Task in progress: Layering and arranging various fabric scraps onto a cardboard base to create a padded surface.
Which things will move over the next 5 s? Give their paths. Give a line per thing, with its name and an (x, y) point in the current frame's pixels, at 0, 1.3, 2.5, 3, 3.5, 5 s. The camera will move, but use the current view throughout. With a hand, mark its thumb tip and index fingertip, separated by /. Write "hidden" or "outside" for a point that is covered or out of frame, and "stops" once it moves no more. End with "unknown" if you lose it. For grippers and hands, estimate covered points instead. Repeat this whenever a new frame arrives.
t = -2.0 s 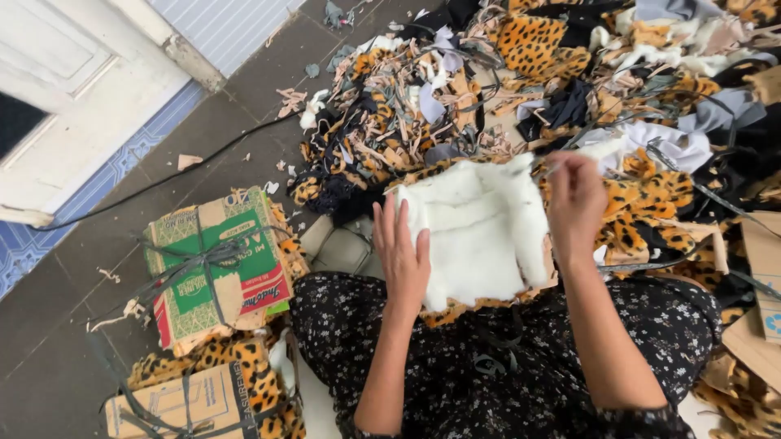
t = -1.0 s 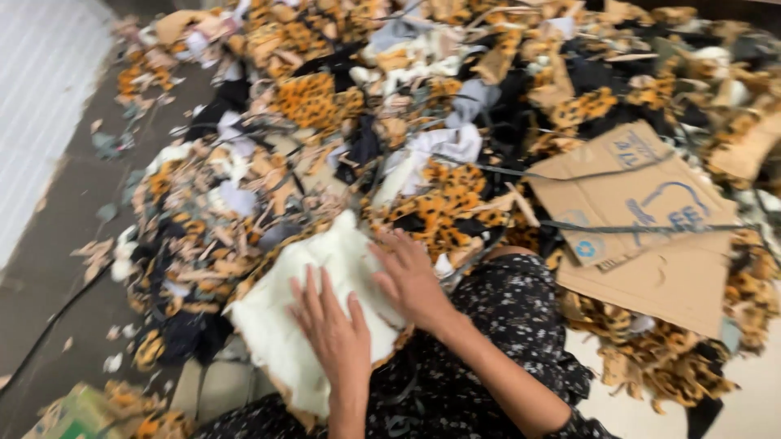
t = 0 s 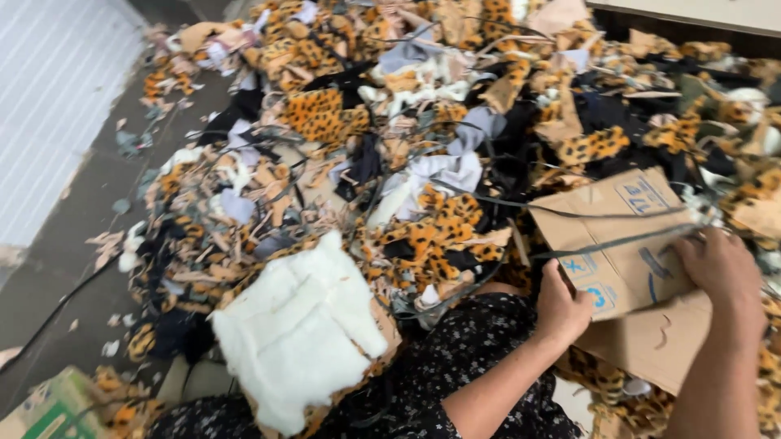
cardboard piece with blue print: (616, 241) (517, 349) (293, 329) (292, 336) stops
left hand: (582, 287)/(555, 260) (454, 346)/(451, 312) (238, 377)/(203, 356) (322, 325)/(297, 291) (288, 322)/(261, 288) (319, 309)/(305, 274)
right hand: (679, 238)/(702, 240) (564, 336)/(569, 313) (334, 299)/(330, 265) (450, 279)/(454, 275) (365, 279)/(361, 236) (378, 215)/(372, 202)

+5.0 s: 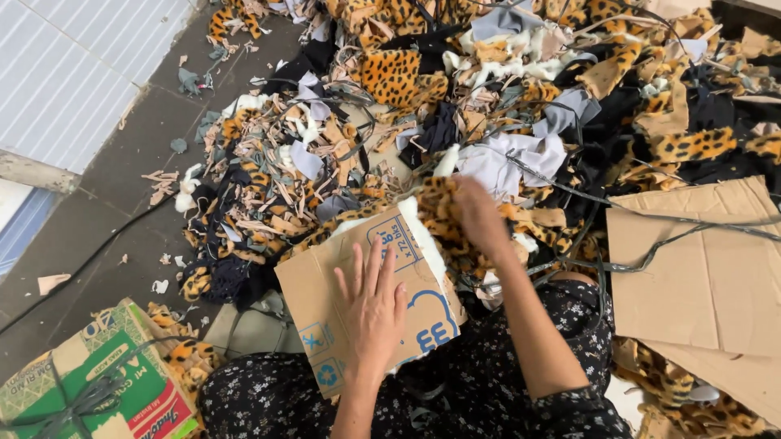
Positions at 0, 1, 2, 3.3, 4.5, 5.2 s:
wide leopard-print scrap with tan backing: (470, 213) (511, 217) (443, 187) (369, 263) (350, 260) (350, 260)
leopard-print strip with tan backing: hidden hidden (506, 178) (506, 178) (509, 168) (470, 218)
left hand: (402, 283)/(394, 246) (488, 238)/(486, 217) (440, 197)/(451, 186) (336, 287)/(330, 266) (358, 251)/(354, 235) (493, 257)/(433, 199)
right hand: (456, 195)/(449, 181) (527, 179)/(516, 169) (434, 241)/(425, 232) (411, 236)/(425, 217) (524, 185)/(526, 164) (498, 194)/(492, 182)

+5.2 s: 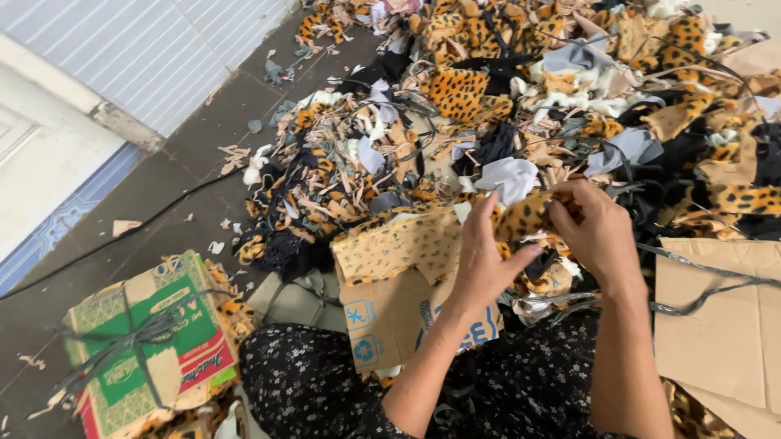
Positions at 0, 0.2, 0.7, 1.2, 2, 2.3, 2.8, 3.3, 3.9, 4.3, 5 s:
leopard-print strip with tan backing: (525, 217) (493, 231) (423, 276) (403, 272) (389, 278) (389, 278) (389, 278) (389, 278) (389, 278) hidden hidden
jagged tan scrap with blue mark: hidden hidden hidden hidden hidden (549, 272) (565, 288) (497, 306) (415, 307) (401, 294) (378, 287)
rectangular leopard-print scrap with tan backing: hidden hidden hidden hidden hidden hidden hidden hidden hidden (454, 273) (391, 334)
left hand: (546, 251)/(495, 194) (508, 244)/(496, 215) (382, 277)/(377, 271) (360, 281)/(344, 276) (420, 283)/(403, 250) (505, 284)/(506, 266) (546, 282)/(554, 265) (450, 311)/(447, 298) (381, 320)/(374, 308) (366, 296)/(362, 288) (338, 318)/(367, 308)
right hand: (553, 201)/(549, 189) (525, 219)/(525, 211) (464, 269)/(453, 256) (431, 249)/(437, 231) (528, 249)/(527, 235) (548, 271)/(554, 269) (581, 269)/(566, 239) (537, 284)/(524, 256) (430, 260)/(433, 252) (461, 234)/(463, 221) (417, 313)/(407, 298)

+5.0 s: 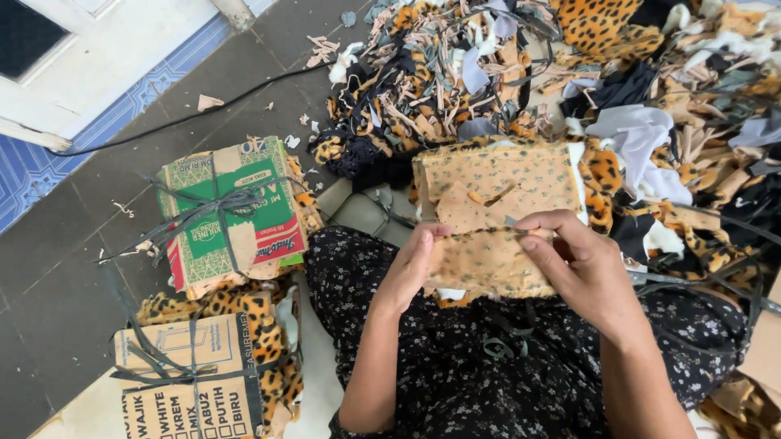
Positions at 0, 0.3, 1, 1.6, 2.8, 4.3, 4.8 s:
jagged tan scrap with blue mark: (478, 207) (478, 207) (501, 215) (490, 216) (476, 213) stops
crumpled orange leopard-print scraps: (600, 180) (600, 180) (600, 180) (600, 180) (600, 180) (661, 183) (666, 195)
left hand: (427, 234)/(453, 233) (448, 260)/(442, 249) (445, 221)/(433, 227) (432, 231)/(427, 238) (654, 273)/(648, 250) (632, 207)/(638, 195) (671, 251)/(652, 220)
right hand: (523, 247)/(515, 229) (519, 261)/(522, 242) (542, 229)/(549, 214) (546, 223)/(545, 206) (659, 214)/(658, 192) (680, 237)/(678, 233) (692, 216)/(692, 199)

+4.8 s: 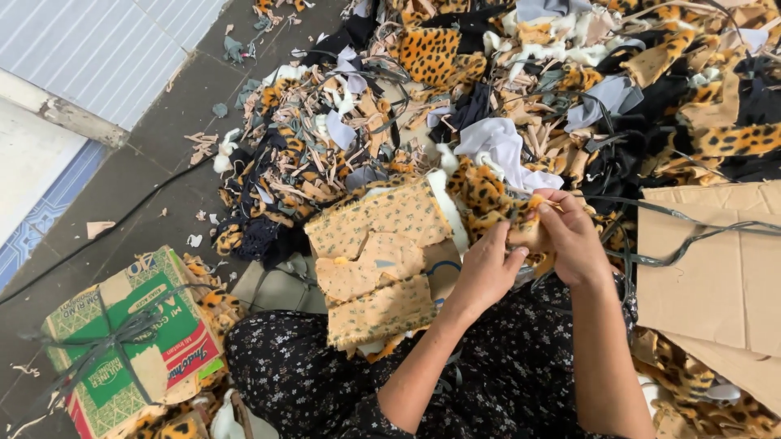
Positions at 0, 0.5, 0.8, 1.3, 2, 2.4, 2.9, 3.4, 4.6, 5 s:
long leopard-print scrap: hidden hidden hidden hidden (433, 136) (469, 184) (429, 253) (430, 248) (438, 268) (438, 268)
crumpled orange leopard-print scraps: (498, 205) (473, 190) (473, 190) (473, 190) (473, 190) (473, 190) (473, 190) (473, 190) (503, 219) (400, 257)
left hand: (527, 247)/(511, 222) (516, 211)/(504, 191) (481, 166)/(475, 161) (442, 107)/(434, 115) (444, 133)/(440, 129) (492, 195)/(491, 171) (432, 210)/(436, 192) (435, 198)/(432, 173) (492, 203)/(504, 198) (379, 246)/(386, 214)
right hand: (540, 208)/(537, 192) (505, 183)/(495, 170) (481, 127)/(473, 125) (467, 97)/(461, 87) (478, 145)/(486, 126) (513, 158)/(518, 118) (471, 298)/(471, 293) (449, 289)/(451, 273) (539, 205)/(525, 190) (464, 255)/(442, 228)

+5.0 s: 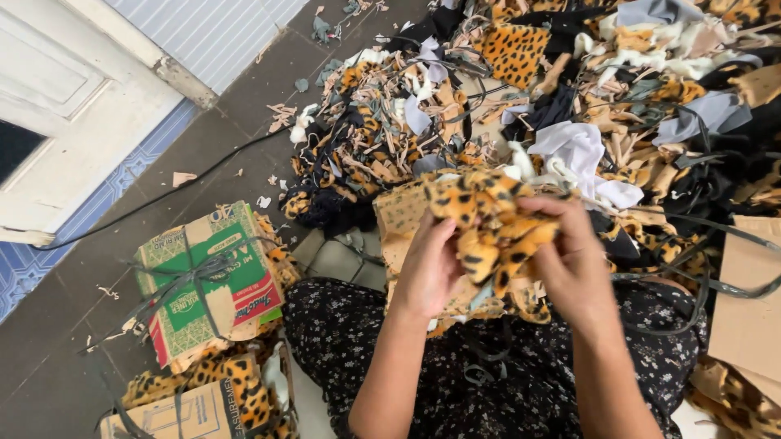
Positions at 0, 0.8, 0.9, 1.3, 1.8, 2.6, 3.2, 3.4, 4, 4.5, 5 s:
crumpled orange leopard-print scraps: (491, 222) (482, 222) (482, 219) (471, 208) stops
black and leopard-print scrap bunch: hidden (587, 216) (587, 216) (562, 223) (596, 187) (500, 201) (444, 251) (447, 252) (447, 241) stops
left hand: (456, 218)/(464, 190) (480, 234)/(453, 199) (481, 233)/(452, 199) (494, 251)/(480, 236) (461, 267)/(457, 266) (490, 204)/(493, 158) (409, 253)/(399, 192) (438, 249)/(415, 202) (481, 286)/(450, 205) (484, 248)/(458, 198) (478, 238)/(454, 198)
right hand: (539, 239)/(522, 209) (461, 246)/(454, 209) (470, 251)/(457, 214) (571, 218)/(566, 204) (626, 164)/(622, 149) (536, 240)/(534, 215) (534, 254)/(505, 241) (543, 257)/(527, 236) (502, 236)/(515, 231) (479, 212)/(483, 182) (456, 235)/(456, 198)

